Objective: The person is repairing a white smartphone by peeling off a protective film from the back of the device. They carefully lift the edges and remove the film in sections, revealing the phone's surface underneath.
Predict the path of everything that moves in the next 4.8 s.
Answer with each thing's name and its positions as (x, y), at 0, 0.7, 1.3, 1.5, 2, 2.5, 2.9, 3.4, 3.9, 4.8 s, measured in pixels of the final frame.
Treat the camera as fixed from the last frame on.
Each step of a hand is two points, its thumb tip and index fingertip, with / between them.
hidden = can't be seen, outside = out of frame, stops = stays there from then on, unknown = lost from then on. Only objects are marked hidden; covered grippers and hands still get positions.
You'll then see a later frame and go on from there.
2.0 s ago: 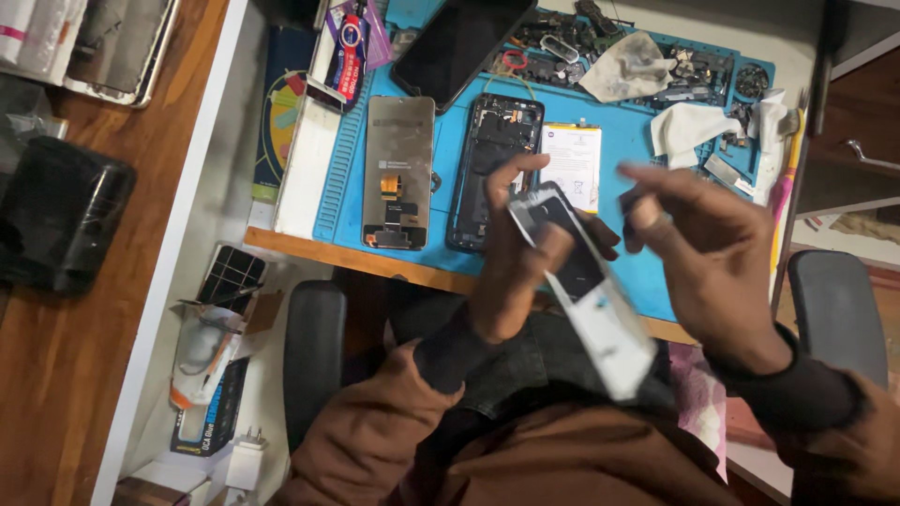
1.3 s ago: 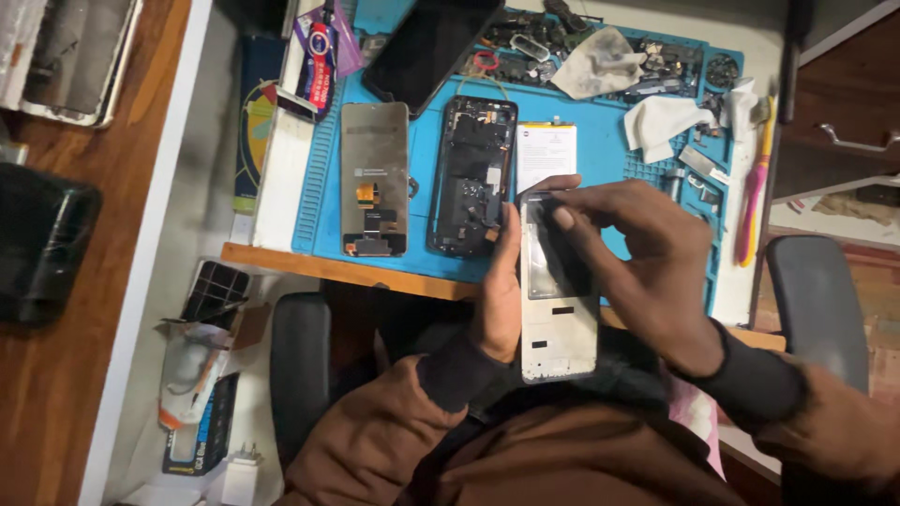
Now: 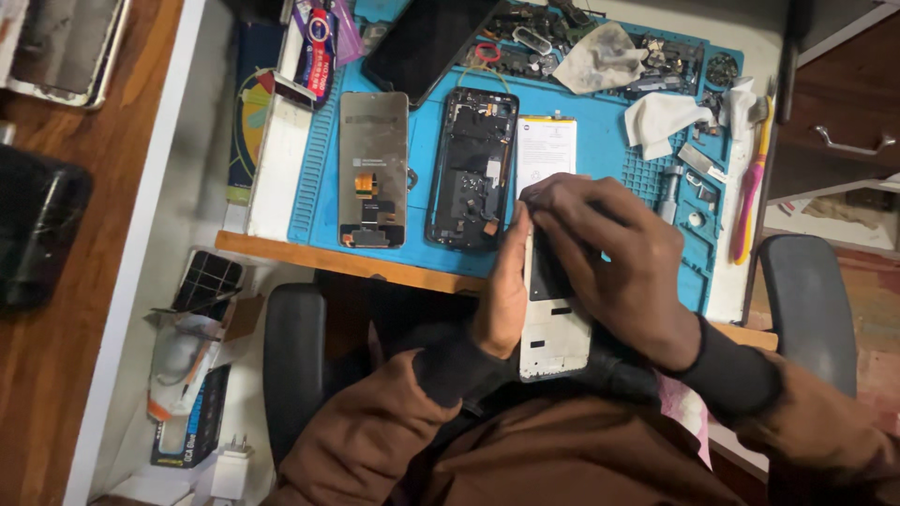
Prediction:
white smartphone frame with black panel: (555, 292) (543, 274) (536, 278) (530, 268) (522, 260) (519, 255) (547, 282) (547, 283) (548, 283) (516, 264)
left hand: (531, 245)/(530, 196) (495, 198)/(554, 189) (486, 190)/(539, 182) (475, 185)/(529, 174) (468, 175)/(520, 165) (457, 173)/(514, 159) (499, 204)/(561, 196) (506, 207)/(551, 199) (501, 215)/(541, 198) (457, 180)/(509, 175)
right hand: (543, 216)/(547, 193) (527, 243)/(527, 225) (517, 269)/(515, 250) (518, 280)/(511, 264) (509, 311)/(502, 293) (524, 353)/(504, 335) (556, 215)/(550, 185) (542, 203)/(542, 179) (540, 203)/(540, 180) (523, 365)/(501, 346)

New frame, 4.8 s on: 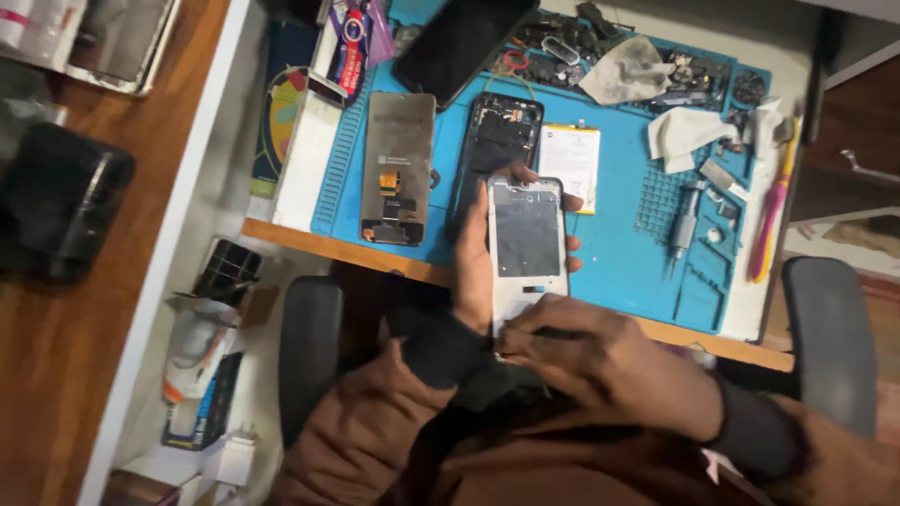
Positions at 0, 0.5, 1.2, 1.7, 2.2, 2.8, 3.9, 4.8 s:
white smartphone frame with black panel: (530, 270) (548, 285) (558, 298) stops
left hand: (476, 184)/(529, 181) (505, 194)/(564, 201) (520, 204)/(591, 212) (529, 205)/(599, 220) (526, 206)/(596, 215) (525, 208)/(588, 213) (523, 201)/(596, 213) (522, 205)/(597, 212)
right hand: (532, 370)/(511, 350) (590, 236)/(572, 228) (605, 222)/(594, 209) (586, 231)/(580, 200) (578, 235)/(572, 204) stops

